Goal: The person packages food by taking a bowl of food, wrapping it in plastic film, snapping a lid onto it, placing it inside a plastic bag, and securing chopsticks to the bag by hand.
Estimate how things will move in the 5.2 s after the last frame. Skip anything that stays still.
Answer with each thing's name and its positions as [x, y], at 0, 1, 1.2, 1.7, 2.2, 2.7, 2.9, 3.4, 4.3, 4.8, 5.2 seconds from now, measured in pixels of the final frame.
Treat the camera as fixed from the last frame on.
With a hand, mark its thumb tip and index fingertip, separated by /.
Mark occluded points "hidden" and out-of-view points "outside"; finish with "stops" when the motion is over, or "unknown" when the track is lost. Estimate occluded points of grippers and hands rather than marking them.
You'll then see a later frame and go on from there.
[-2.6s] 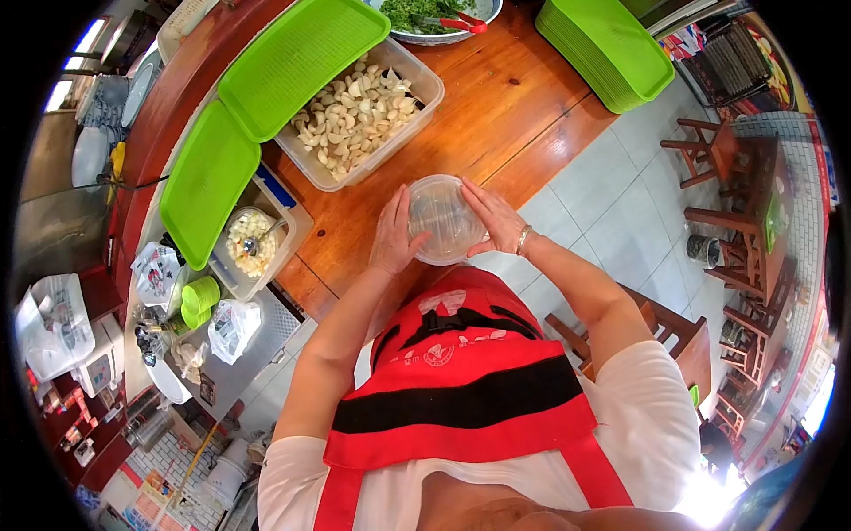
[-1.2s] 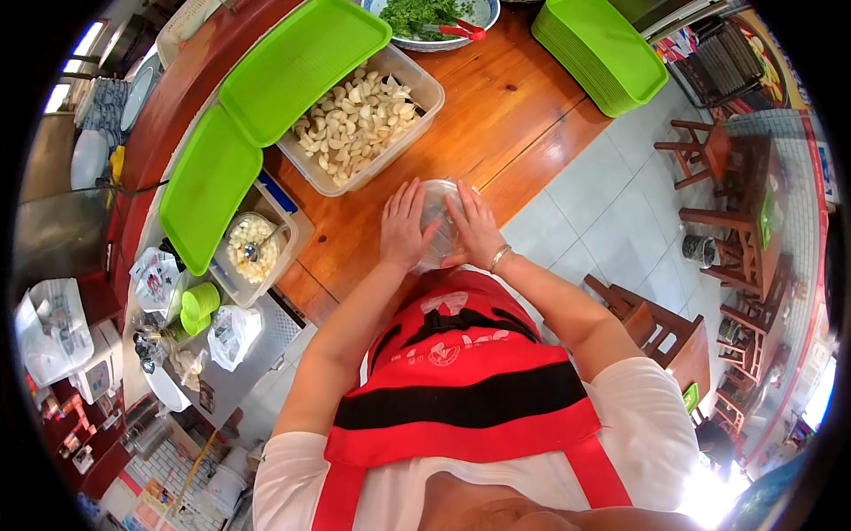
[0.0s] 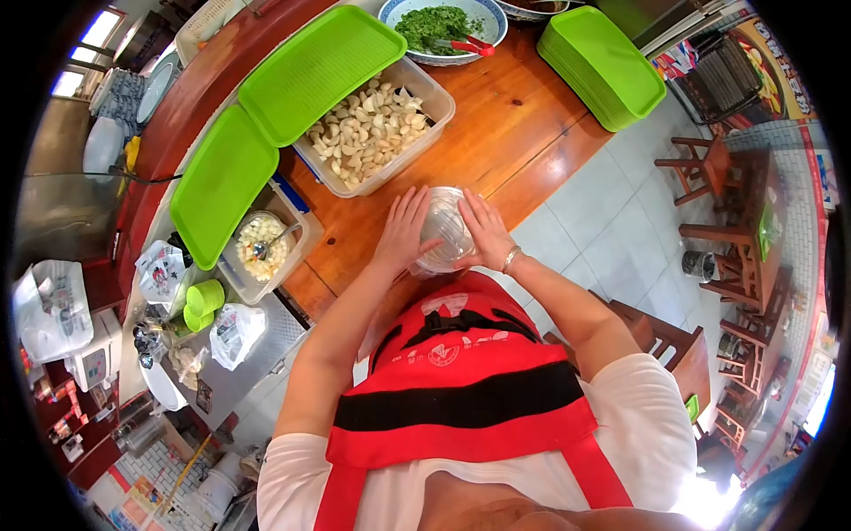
round plastic takeout bowl with clear lid: [444, 230] [439, 230] [438, 232] [466, 207] [397, 242] [363, 264] [368, 260] [354, 272] [361, 308] [253, 348] [235, 344]
white plastic carrier bag: [237, 335] [237, 335] [237, 335] [241, 327] [257, 315] [266, 305] stops
left hand: [441, 243]/[428, 194] [305, 320]/[277, 319] [261, 342]/[234, 347] [255, 347]/[244, 338] [257, 345]/[248, 335] [256, 353]/[240, 341] [255, 353]/[230, 344] [316, 305]/[311, 293] [328, 333]/[323, 328] [229, 379]/[225, 374] [218, 372]/[216, 369]
right hand: [459, 261]/[462, 202] [452, 265]/[452, 205] [450, 263]/[450, 206] [491, 204]/[489, 194] [419, 257]/[417, 246] [379, 284]/[378, 271] [387, 275]/[391, 262] [373, 255]/[373, 244] [376, 300]/[371, 291] [254, 341]/[247, 329] [231, 333]/[226, 325]

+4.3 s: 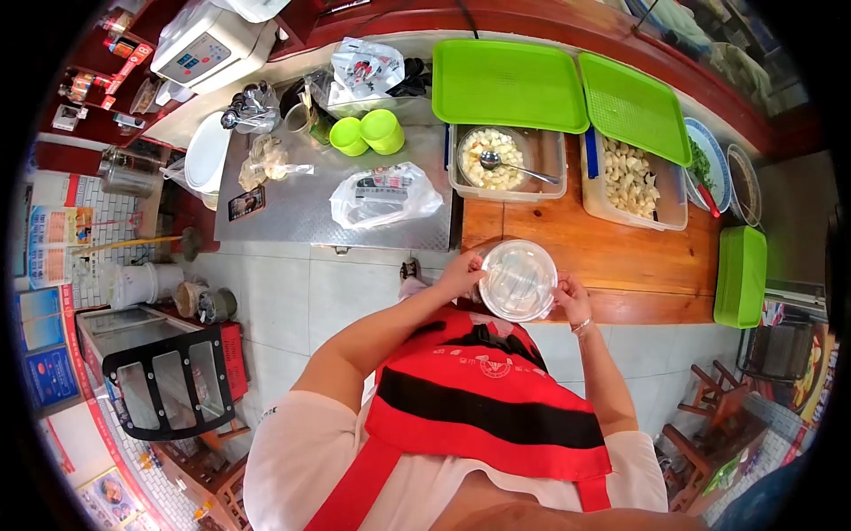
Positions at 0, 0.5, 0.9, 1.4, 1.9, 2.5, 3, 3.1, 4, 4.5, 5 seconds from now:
round plastic takeout bowl with clear lid: [517, 280] [419, 221] [378, 197] [393, 199] [386, 195] stops
white plastic carrier bag: [384, 196] [384, 196] [384, 196] [384, 196] [384, 196] [384, 196] [384, 196] [384, 196] [384, 196] [406, 226] [408, 229]
left hand: [484, 274]/[481, 266] [363, 218]/[361, 210] [329, 200]/[328, 196] [346, 201]/[344, 197] [346, 189]/[339, 169] [366, 184]/[362, 153] [363, 223]/[362, 173] [363, 223]/[363, 173] [353, 180]/[348, 157] [361, 173]/[361, 173] [360, 173]/[359, 175]
right hand: [553, 288]/[553, 278] [451, 219]/[453, 202] [400, 185]/[400, 174] [413, 186]/[414, 177] [398, 181]/[406, 157] [371, 188]/[386, 151] [374, 225]/[392, 173] [374, 224]/[390, 172] [397, 182]/[413, 157] [408, 163]/[414, 160] [413, 159]/[419, 159]

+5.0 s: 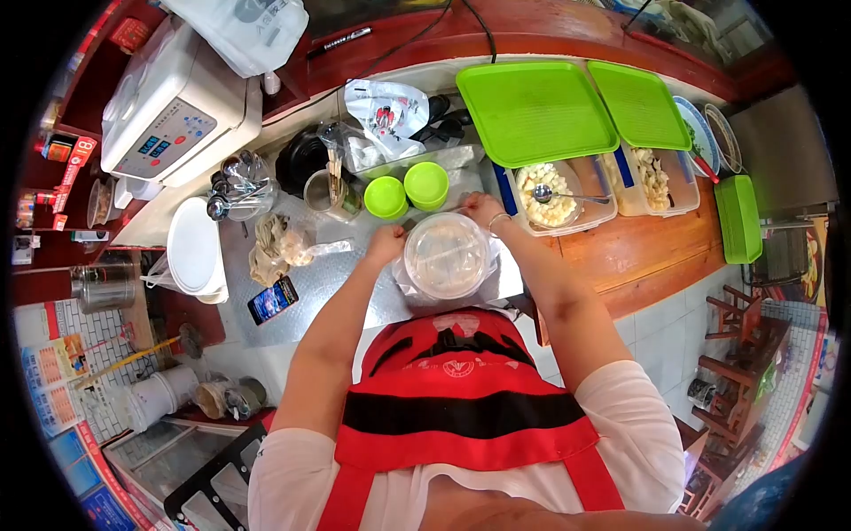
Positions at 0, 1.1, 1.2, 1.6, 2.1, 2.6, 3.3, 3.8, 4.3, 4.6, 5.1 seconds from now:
white plastic carrier bag: [448, 272] [442, 252] [442, 251] [435, 253] [439, 253] [441, 255] [450, 256] [455, 257] [461, 260] stops
left hand: [408, 237]/[404, 239] [406, 243]/[407, 230] [398, 247]/[399, 233] [395, 275]/[390, 276] [424, 302]/[428, 306] [444, 309]/[451, 312] [433, 301]/[438, 298] [431, 294]/[435, 297] [429, 295]/[432, 295] [414, 285]/[403, 284] [433, 303]/[431, 308]
right hand: [461, 208]/[465, 206] [454, 203]/[457, 198] [467, 199]/[470, 193] [490, 229]/[490, 224] [491, 254]/[488, 257] [495, 251]/[490, 253] [495, 256]/[498, 258] [499, 275]/[510, 265] [502, 282]/[508, 279] [506, 278]/[507, 279] [492, 288]/[491, 296]

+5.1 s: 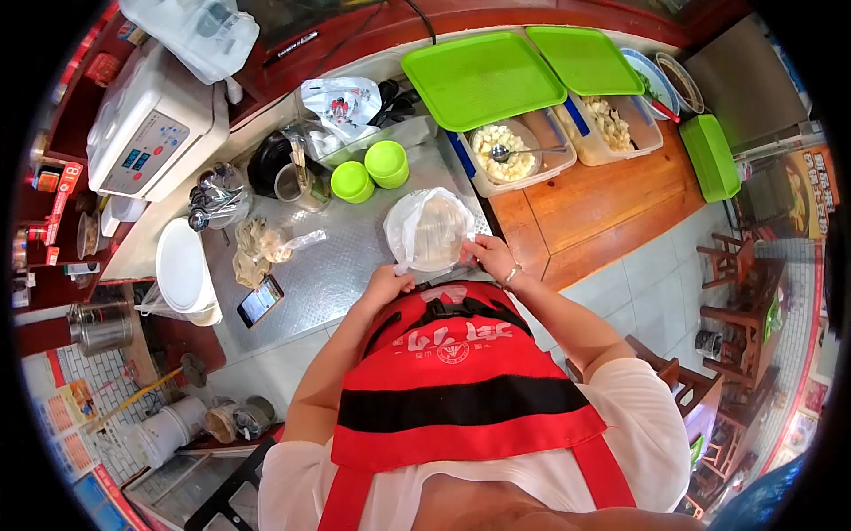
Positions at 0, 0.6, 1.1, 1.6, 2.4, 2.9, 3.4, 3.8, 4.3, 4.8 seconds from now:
left hand: [410, 273]/[409, 279] [374, 223]/[363, 223] [377, 210]/[382, 209] [367, 216]/[361, 203] [414, 265]/[405, 205] [409, 261]/[401, 205] [410, 260]/[399, 213] [414, 260]/[405, 198] [415, 261]/[400, 216] [415, 255]/[411, 219]
right hand: [463, 245]/[464, 255] [437, 222]/[432, 222] [465, 193]/[449, 194] [451, 197]/[454, 182] [444, 254]/[411, 200] [446, 251]/[419, 195] [450, 251]/[430, 201] [442, 251]/[412, 192] [457, 252]/[434, 204] [453, 250]/[436, 202]

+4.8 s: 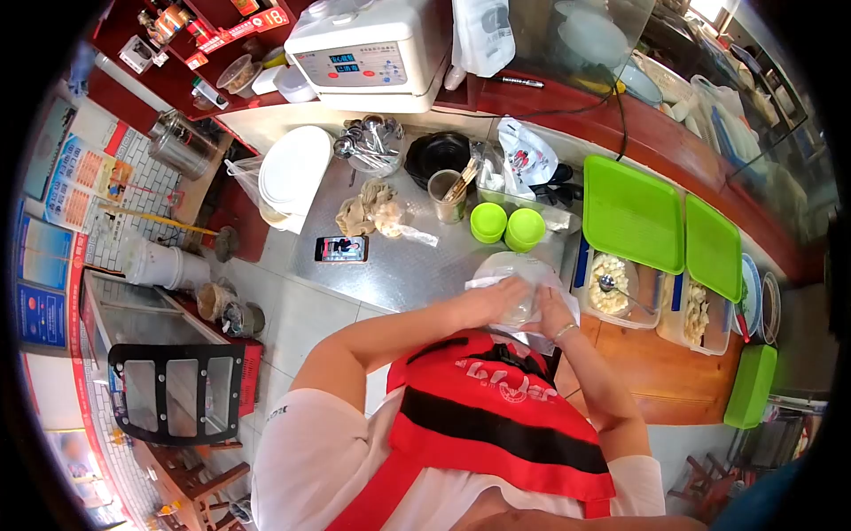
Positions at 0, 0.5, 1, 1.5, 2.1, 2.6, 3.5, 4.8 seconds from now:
small clear bag of food: [391, 220] [393, 215] [450, 231] [521, 287] stops
wrapped pair of disposable chopsticks: hidden hidden hidden hidden [468, 179] [490, 233] [583, 324] [580, 317]
left hand: [501, 315]/[519, 288] [405, 225]/[394, 216] [436, 207]/[436, 219] [515, 291]/[515, 281] [468, 177]/[464, 170] [490, 235]/[496, 231] [523, 257]/[533, 244] [501, 179]/[502, 178]
right hand: [526, 331]/[541, 287] [516, 319]/[527, 287] [539, 315]/[549, 293] [564, 308]/[574, 293] [572, 307]/[584, 292] [576, 298]/[575, 284] [568, 316]/[572, 320] [569, 321]/[562, 324]

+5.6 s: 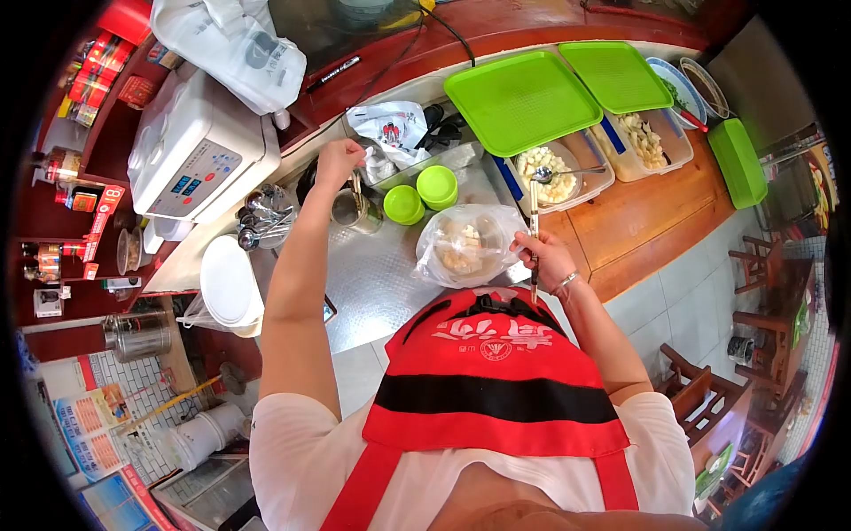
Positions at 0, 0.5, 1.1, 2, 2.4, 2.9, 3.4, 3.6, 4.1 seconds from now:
wrapped pair of disposable chopsticks: [535, 226] [539, 226] [529, 227] [465, 212] [510, 211] [497, 245] [500, 243] [509, 246] [510, 251]
white plastic spoon: [363, 158] [498, 253] hidden hidden hidden hidden hidden hidden hidden
left hand: [363, 152]/[360, 155] [483, 285]/[483, 279] [464, 249]/[462, 240] [455, 221]/[464, 228] [435, 234]/[430, 228] [436, 229]/[438, 228] [442, 228]/[452, 228] [436, 222]/[440, 227] [420, 217]/[424, 223]
right hand: [519, 233]/[519, 243] [524, 233]/[520, 243] [517, 233]/[504, 237] [464, 236]/[465, 229] [494, 216]/[492, 223] [500, 249]/[501, 244] [497, 247]/[498, 242] [502, 250]/[501, 247] [501, 257]/[501, 253]

